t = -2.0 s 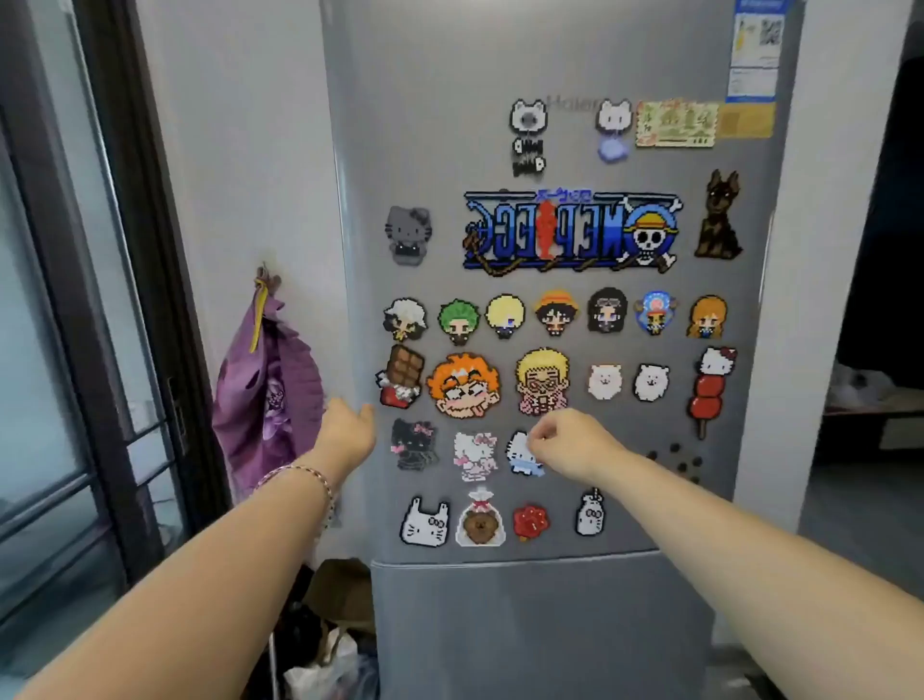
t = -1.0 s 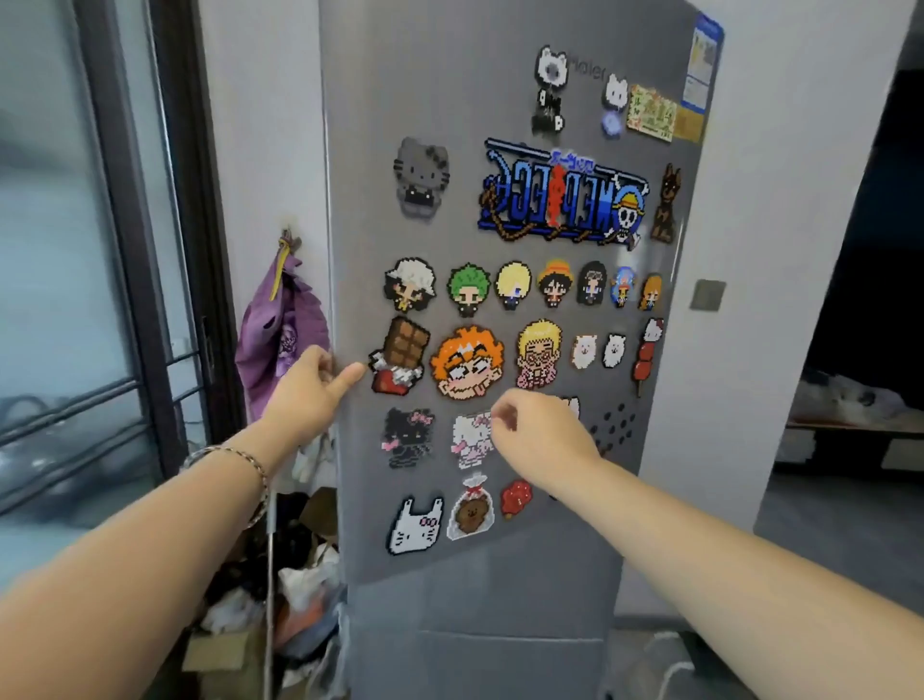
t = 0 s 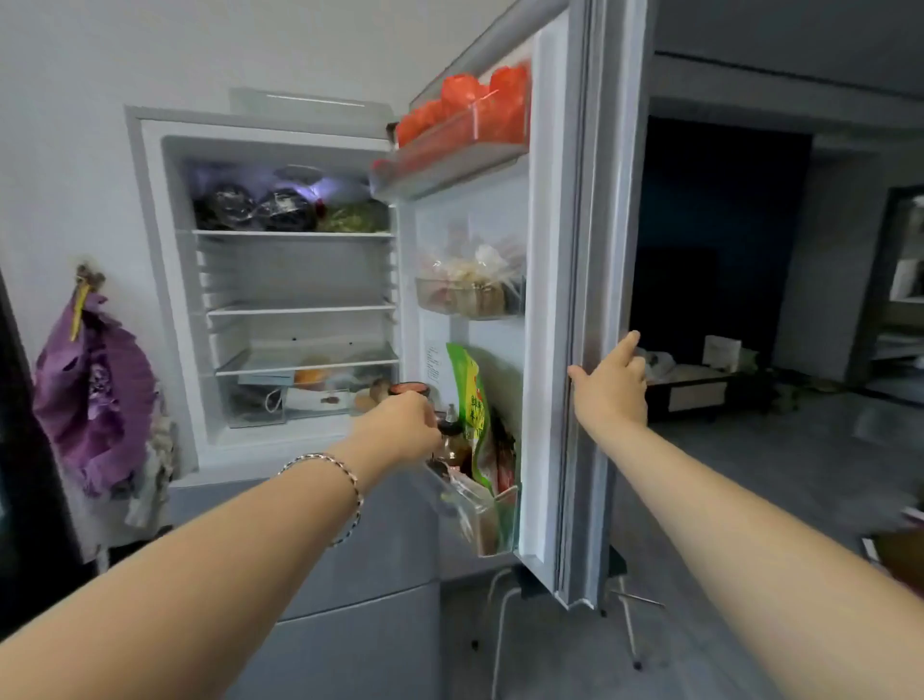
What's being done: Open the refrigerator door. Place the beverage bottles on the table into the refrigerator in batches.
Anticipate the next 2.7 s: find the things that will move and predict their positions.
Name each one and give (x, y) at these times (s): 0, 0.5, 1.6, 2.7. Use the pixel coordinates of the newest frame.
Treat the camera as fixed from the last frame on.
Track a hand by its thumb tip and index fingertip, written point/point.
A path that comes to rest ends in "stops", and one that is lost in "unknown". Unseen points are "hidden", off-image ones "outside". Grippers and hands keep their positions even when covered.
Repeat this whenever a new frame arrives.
gray refrigerator door with magnets: (505, 303) (579, 280) hidden hidden
left hand: (426, 432)/(427, 445) (537, 393)/(538, 401) unknown
right hand: (577, 361)/(642, 328) (664, 341)/(700, 313) unknown

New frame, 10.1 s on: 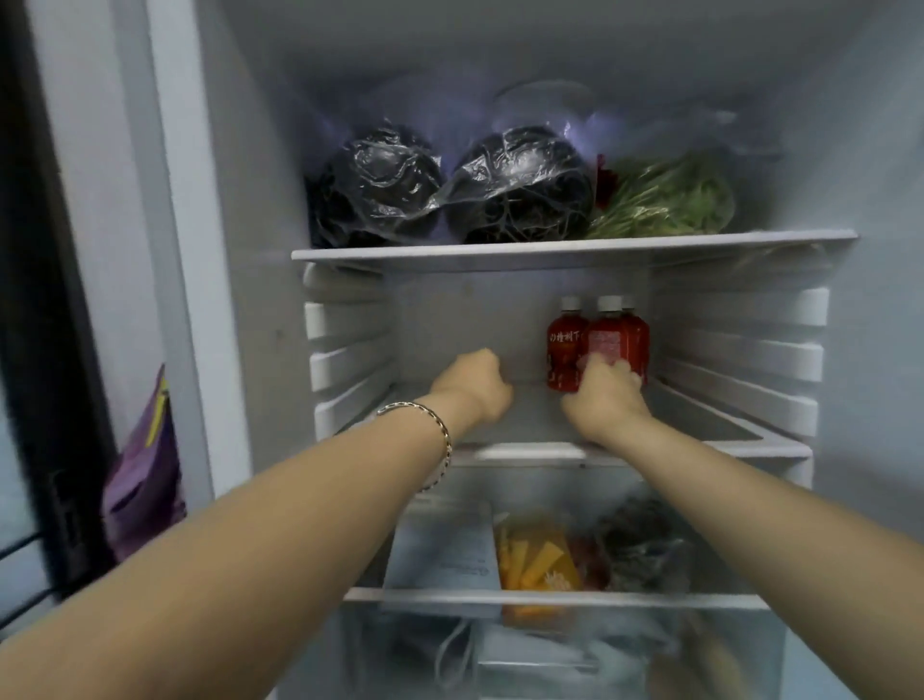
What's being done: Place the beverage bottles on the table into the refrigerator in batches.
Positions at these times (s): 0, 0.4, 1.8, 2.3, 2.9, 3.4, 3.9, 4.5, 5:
left hand: (499, 383)/(491, 385) (296, 656)/outside unknown
right hand: (574, 394)/(590, 364) (405, 589)/(388, 587) unknown

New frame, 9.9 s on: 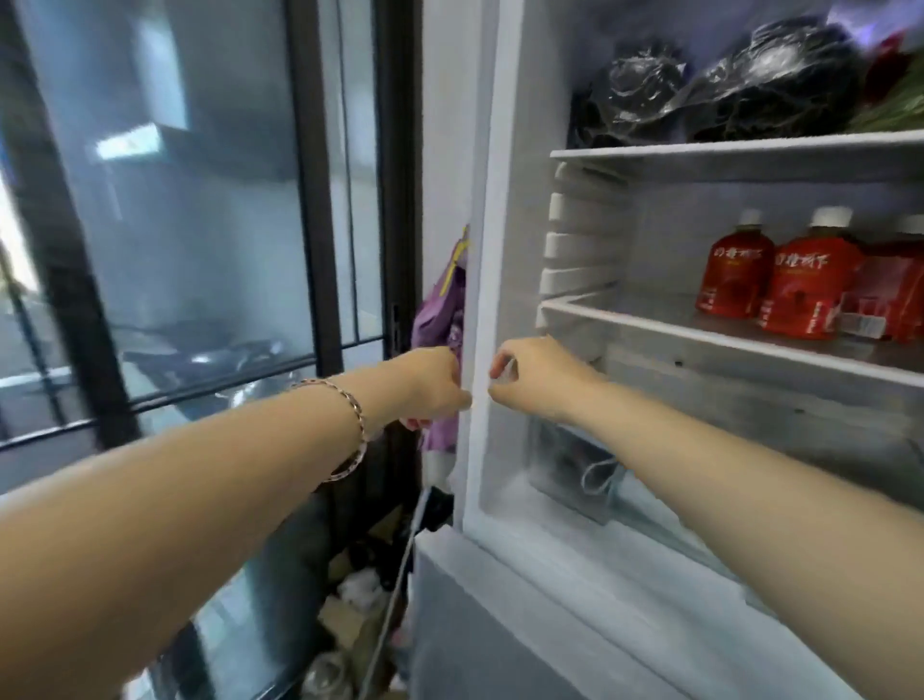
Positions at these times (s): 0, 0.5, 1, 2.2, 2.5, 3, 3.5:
left hand: (461, 394)/(444, 409) outside unknown
right hand: (487, 382)/(483, 377) outside unknown

